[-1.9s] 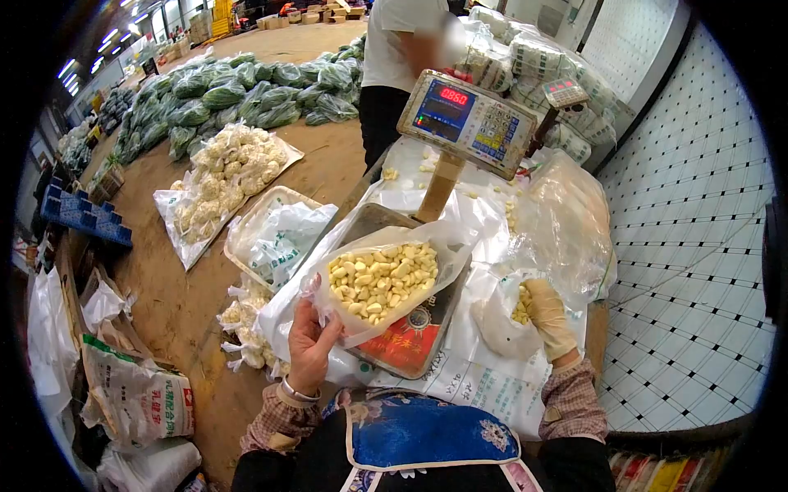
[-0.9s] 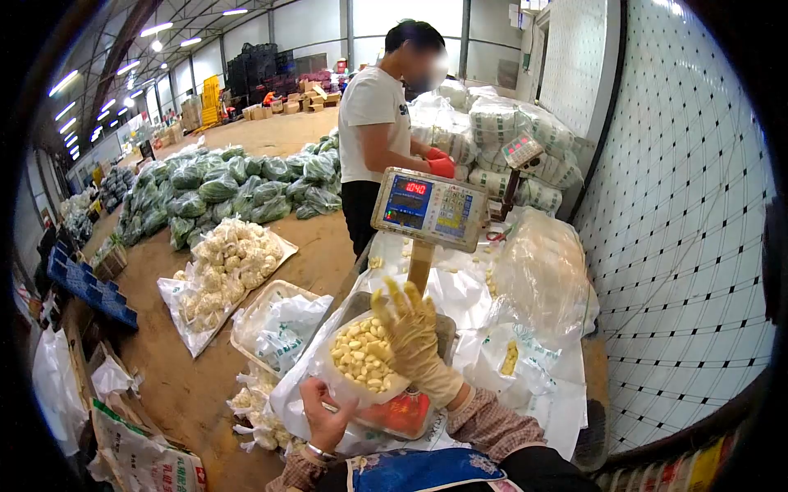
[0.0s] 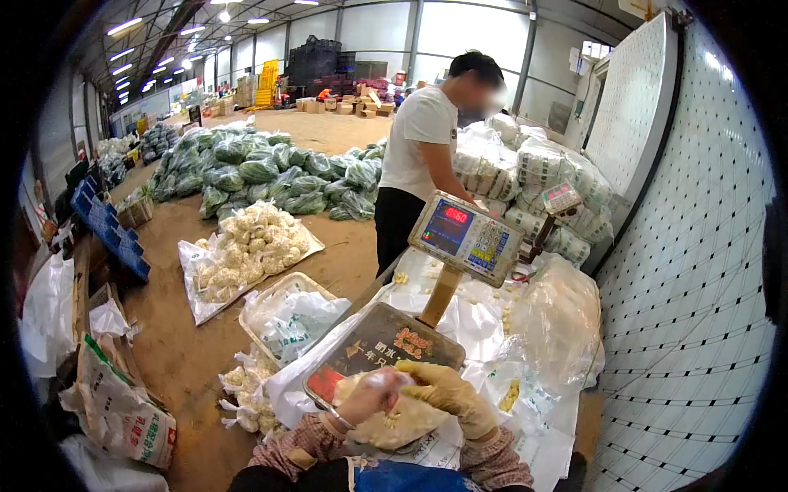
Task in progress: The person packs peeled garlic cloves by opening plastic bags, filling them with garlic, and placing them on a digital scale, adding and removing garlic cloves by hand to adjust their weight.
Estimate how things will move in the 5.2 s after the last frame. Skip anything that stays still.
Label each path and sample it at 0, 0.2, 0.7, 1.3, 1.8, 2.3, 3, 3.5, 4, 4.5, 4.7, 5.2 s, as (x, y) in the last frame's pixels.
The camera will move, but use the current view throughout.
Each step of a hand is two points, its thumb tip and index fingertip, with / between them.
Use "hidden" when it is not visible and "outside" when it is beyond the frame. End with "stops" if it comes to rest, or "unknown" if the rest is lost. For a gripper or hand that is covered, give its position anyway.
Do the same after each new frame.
clear plastic bag of peeled garlic: (392, 416) (387, 415) (383, 412) (396, 400) (391, 406) (389, 405) (391, 407) (387, 412) (386, 406) (370, 411) (367, 418) (234, 446)
left hand: (396, 384)/(404, 384) (383, 369)/(391, 376) (394, 397)/(392, 387) (372, 408)/(363, 408) (385, 383)/(380, 402) (397, 387)/(392, 387) (398, 390)/(394, 383) (396, 388)/(393, 384) (378, 432)/(374, 426) (398, 407)/(397, 388) (374, 409)/(371, 403) (239, 449)/(232, 445)
right hand: (403, 391)/(401, 369) (404, 383)/(408, 369) (397, 389)/(391, 380) (429, 357)/(437, 368) (433, 335)/(424, 350) (411, 353)/(411, 359) (417, 369)/(412, 368) (397, 368)/(397, 368) (416, 355)/(422, 352) (380, 371)/(383, 364) (396, 372)/(399, 365) (397, 375)/(396, 370)

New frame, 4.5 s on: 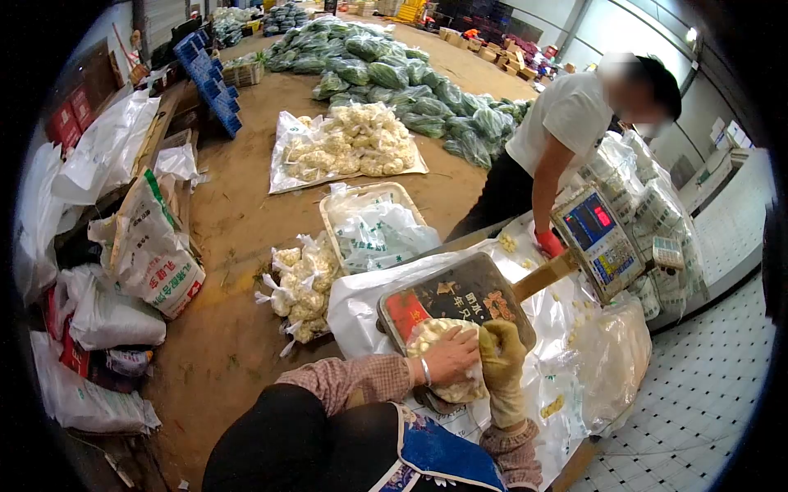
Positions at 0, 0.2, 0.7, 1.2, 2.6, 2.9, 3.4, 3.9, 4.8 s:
clear plastic bag of peeled garlic: (448, 363) (443, 368) (269, 333) (295, 146) hidden hidden hidden hidden hidden
left hand: (469, 369)/(480, 350) (448, 361)/(450, 355) (272, 338)/(267, 331) (280, 136)/(269, 132) (461, 396)/(467, 394) (459, 428)/(463, 424) (475, 438)/(473, 436) (473, 437)/(467, 430) (490, 431)/(495, 415)
right hand: (488, 330)/(495, 324) (503, 339)/(508, 333) (488, 337)/(488, 332) (494, 348)/(494, 347) (485, 430)/(488, 428) (485, 413)/(485, 412) (488, 428)/(490, 431) (474, 417)/(479, 415) (521, 437)/(526, 430)

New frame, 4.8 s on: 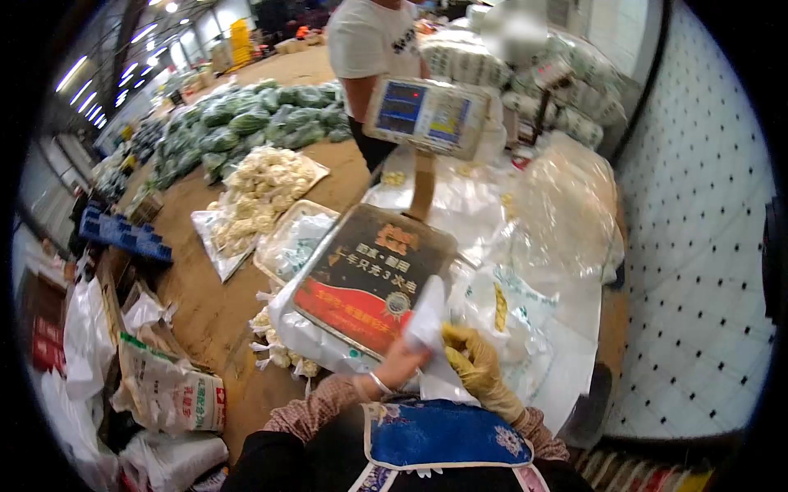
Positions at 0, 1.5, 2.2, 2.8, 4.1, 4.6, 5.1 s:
clear plastic bag: (427, 322) (554, 273) (539, 287) (465, 264) (430, 308) (371, 276) (396, 276)
left hand: (430, 355)/(433, 336) (501, 212)/(502, 216) (547, 304)/(543, 284) (412, 307)/(400, 294) (313, 345)/(330, 342) (256, 272)/(274, 254) (318, 282)/(308, 262)
right hand: (454, 347)/(456, 336) (639, 321)/(630, 310) (566, 297)/(564, 293) (431, 295)/(443, 297) (456, 261)/(457, 244) (440, 249)/(430, 242) (427, 258)/(438, 250)

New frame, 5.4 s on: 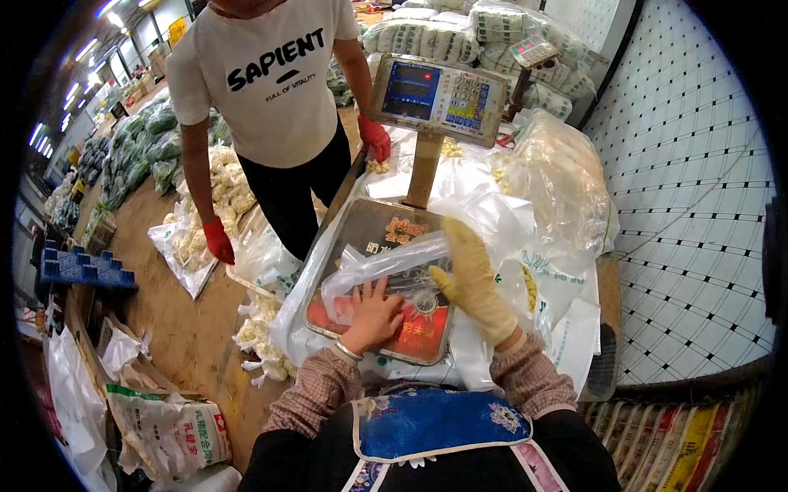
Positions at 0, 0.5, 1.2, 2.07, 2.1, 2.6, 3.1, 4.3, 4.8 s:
white garlic supply bag with green print: (527, 293) (527, 293) (541, 307) (450, 273) (448, 271) (434, 280) (422, 281) (391, 245) (365, 225)
clear plastic bag: (384, 268) (393, 257) (391, 256) (391, 256) (391, 256) (391, 256) (391, 256) (377, 246) (379, 254)
left hand: (401, 316)/(401, 295) (409, 310)/(406, 295) (486, 354)/(481, 310) (408, 304)/(445, 294) (407, 303)/(444, 293) (400, 298)/(428, 286) (388, 304)/(415, 290) (344, 261)/(328, 253) (330, 268)/(337, 257)
right hand: (434, 262)/(442, 238) (455, 260)/(454, 234) (585, 271)/(579, 273) (438, 172)/(439, 178) (438, 175)/(439, 181) (427, 222)/(429, 213) (458, 222)/(453, 202) (416, 216)/(417, 197) (396, 180)/(381, 153)

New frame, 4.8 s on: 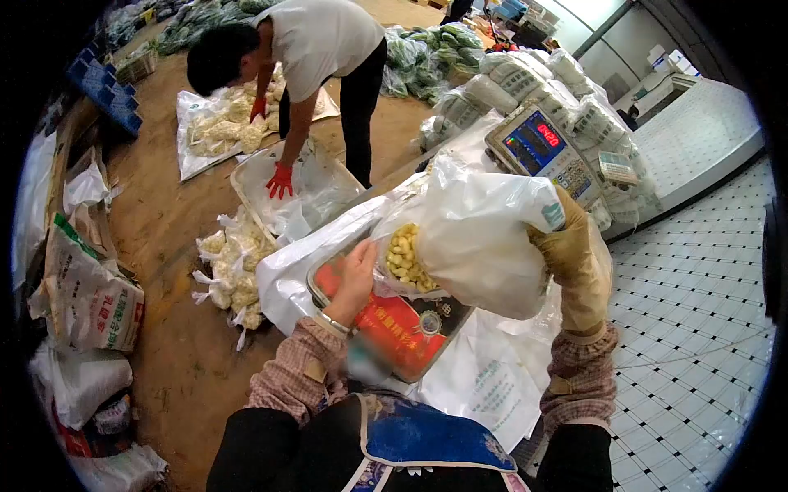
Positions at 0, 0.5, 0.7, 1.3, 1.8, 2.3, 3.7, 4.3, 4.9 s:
white garlic supply bag with green print: (483, 244) (504, 255) (515, 260) (555, 261) (535, 274) (515, 299) (571, 385) stops
clear plastic bag: (404, 255) (404, 258) (407, 265) (415, 267) (422, 254) stops
left hand: (373, 245)/(383, 239) (375, 258)/(386, 252) (385, 271)/(395, 267) (398, 285)/(398, 275) (444, 260)/(474, 262) (457, 263)/(476, 263) unknown
right hand: (527, 224)/(531, 194) (548, 253)/(564, 223) (563, 255)/(575, 227) (589, 264)/(603, 241) (574, 294)/(591, 267) (530, 356)/(543, 340) (412, 252)/(425, 229) (524, 329)/(518, 330) (552, 379)/(552, 376)

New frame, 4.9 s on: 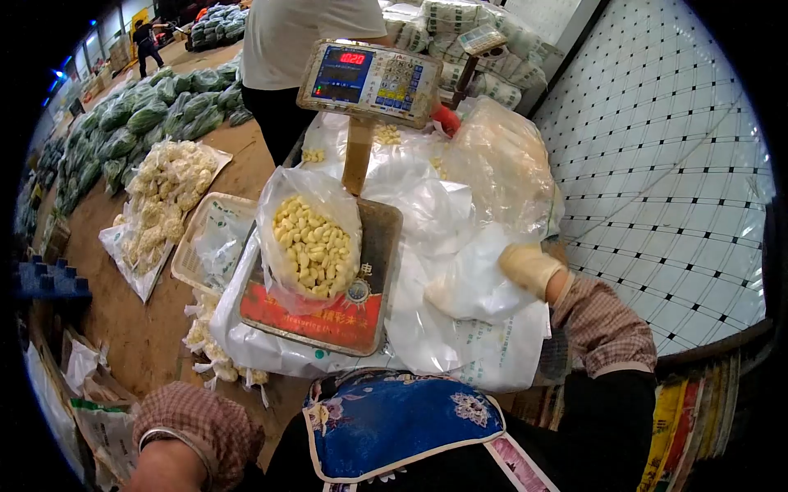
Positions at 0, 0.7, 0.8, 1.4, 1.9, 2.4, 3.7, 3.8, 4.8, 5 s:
clear plastic bag: (310, 240) (310, 240) (310, 240) (310, 240) (310, 240) (309, 236) (350, 344) (353, 330) (349, 315) (344, 303)
right hand: (515, 274)/(514, 271) (481, 251)/(476, 242) (471, 245)/(462, 231) (432, 260)/(422, 238) (365, 211)/(364, 180) (362, 171)/(363, 174) (319, 322)/(312, 302) (328, 303)/(318, 281) (353, 255)/(354, 261) (369, 239)/(365, 247)

